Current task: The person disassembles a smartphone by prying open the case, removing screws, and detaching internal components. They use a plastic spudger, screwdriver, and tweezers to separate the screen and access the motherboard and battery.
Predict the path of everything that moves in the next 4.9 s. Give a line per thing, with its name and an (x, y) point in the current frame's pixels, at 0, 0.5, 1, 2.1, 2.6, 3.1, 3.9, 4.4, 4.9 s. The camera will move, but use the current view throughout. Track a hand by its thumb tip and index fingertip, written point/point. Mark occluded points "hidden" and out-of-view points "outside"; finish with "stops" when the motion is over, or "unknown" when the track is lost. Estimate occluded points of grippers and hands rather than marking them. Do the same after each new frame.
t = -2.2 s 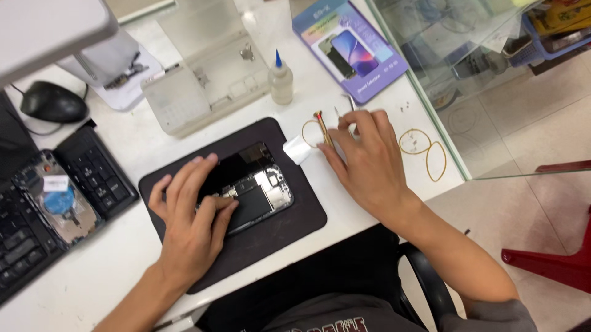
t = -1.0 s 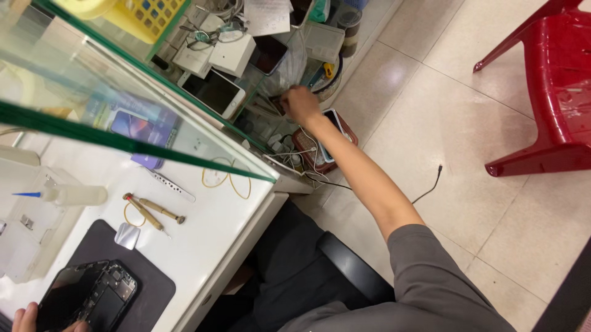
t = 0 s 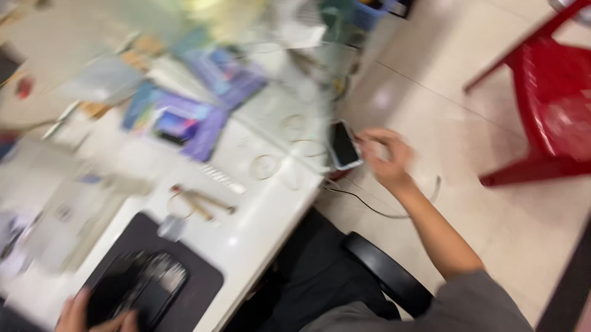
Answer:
gold screwdriver with red band: hidden (392, 179) (365, 183) (360, 187) hidden hidden (361, 177) stops
opened smartphone with black screen: (143, 288) (295, 190) (303, 194) (301, 198) stops
left hand: (148, 291)/(135, 295) (287, 204)/(281, 204) (300, 217)/(289, 219) (300, 221)/(289, 221) (299, 217)/(289, 219) (301, 213)/(293, 213) stops
right hand: (374, 143)/(372, 135) (375, 200)/(405, 152) (354, 190)/(368, 155) (350, 194)/(363, 162) (348, 212)/(348, 204) (350, 209)/(313, 175) (352, 190)/(352, 130) (351, 191)/(345, 150) (354, 185)/(349, 143)

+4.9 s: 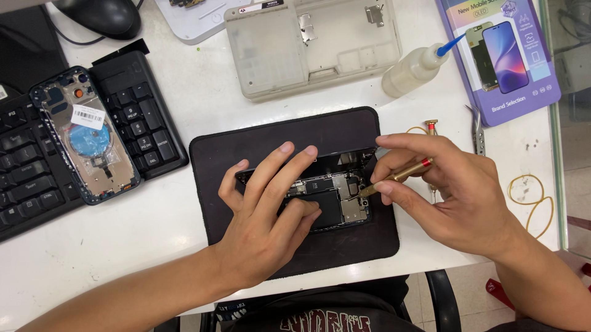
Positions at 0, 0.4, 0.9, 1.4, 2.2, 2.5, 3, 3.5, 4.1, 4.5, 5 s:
gold screwdriver with red band: (392, 179) (362, 189) (366, 189) (369, 197) (387, 198) (385, 200) (382, 203) (392, 209) (354, 202) stops
opened smartphone with black screen: (314, 193) (311, 195) (310, 195) (315, 196) (331, 197) (331, 196) (328, 198) (318, 196) stops
left hand: (318, 213)/(309, 214) (323, 216)/(312, 214) (323, 217)/(312, 216) (322, 224)/(311, 224) (343, 2)/(343, 2) outside/(338, 5) (348, 15)/outside (321, 236)/(337, 168) (325, 229)/(338, 168) stops
right hand: (383, 188)/(383, 139) (358, 196)/(357, 156) (361, 197)/(361, 158) (367, 181)/(356, 157) (381, 177)/(368, 161) (384, 180)/(368, 162) (382, 181)/(364, 163) (384, 175)/(381, 159) (350, 193)/(359, 180) (351, 200)/(364, 187) (352, 202)/(364, 188)

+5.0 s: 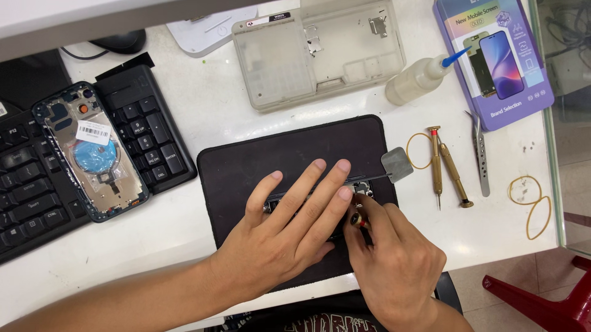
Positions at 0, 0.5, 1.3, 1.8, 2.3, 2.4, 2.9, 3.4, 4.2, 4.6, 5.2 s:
gold screwdriver with red band: (357, 215) (354, 211) (354, 212) (353, 213) (372, 247) (369, 249) (359, 245) (359, 241) (354, 247) (358, 227) (322, 83)
left hand: (329, 245)/(342, 186) (328, 244)/(341, 187) (328, 241)/(342, 189) (327, 233)/(332, 199) (326, 243)/(333, 199) (325, 243)/(332, 198) (327, 242)/(334, 197) (327, 242)/(334, 198) (325, 243)/(333, 199) (321, 254)/(331, 195) (319, 254)/(333, 194)
right hand: (354, 216)/(365, 203) (351, 214)/(363, 209) (346, 216)/(365, 209) (349, 218)/(366, 210) (363, 222)/(368, 206) (369, 223)/(363, 206) (376, 217)/(362, 202) (370, 214)/(363, 197) (364, 211)/(362, 207) (363, 214)/(356, 195) (351, 83)/(362, 98)

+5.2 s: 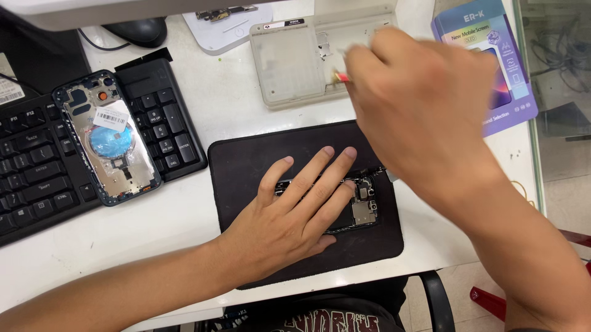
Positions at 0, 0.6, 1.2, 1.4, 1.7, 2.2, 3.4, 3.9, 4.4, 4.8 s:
gold screwdriver with red band: (344, 77) (361, 75) (412, 217) (363, 230) hidden hidden (429, 187) (437, 189) stops
curved metal tweezers: (481, 155) (481, 155) (481, 155) (481, 155) (481, 155) (481, 155) (481, 155) (483, 149) (386, 239) (361, 234)
left hand: (330, 243)/(349, 182) (330, 245)/(347, 183) (328, 250)/(346, 189) (324, 252)/(344, 194) (322, 258)/(340, 190) (324, 260)/(339, 191) (323, 248)/(338, 186) (324, 251)/(337, 188) (326, 254)/(340, 188) (327, 256)/(339, 188)
right hand: (371, 77)/(382, 90) (368, 73)/(364, 50) (387, 202)/(391, 183) (357, 218)/(360, 204) (338, 215)/(350, 214) (336, 215)/(349, 214) (425, 192)/(435, 178) (476, 159)/(491, 146) (386, 237)/(395, 225) (350, 228)/(359, 216)

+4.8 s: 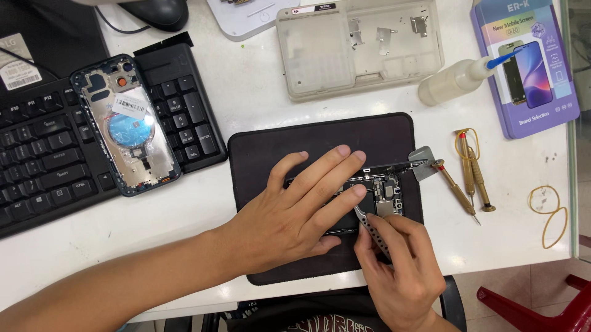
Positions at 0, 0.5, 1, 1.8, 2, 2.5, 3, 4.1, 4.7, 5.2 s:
curved metal tweezers: (375, 234) (372, 234) (374, 234) (373, 232) (374, 232) (375, 233) (363, 240) (355, 239) stops
right hand: (363, 227)/(373, 215) (361, 228)/(371, 214) (362, 227)/(370, 212) (362, 226)/(370, 211) (363, 227)/(370, 211) (365, 227)/(374, 213) (350, 231)/(359, 219) (340, 227)/(346, 212) stops

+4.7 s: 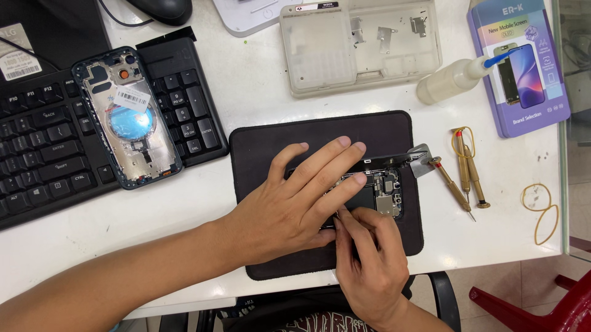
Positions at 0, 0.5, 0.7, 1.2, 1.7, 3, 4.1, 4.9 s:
curved metal tweezers: (349, 232) (353, 233) (353, 233) (348, 231) (352, 231) (370, 231) (396, 215) (391, 219)
right hand: (339, 222)/(343, 207) (341, 223)/(345, 209) (341, 222)/(345, 209) (337, 220)/(341, 210) (339, 221)/(344, 209) (365, 227)/(375, 212) (389, 210)/(395, 195) (383, 210)/(391, 197)

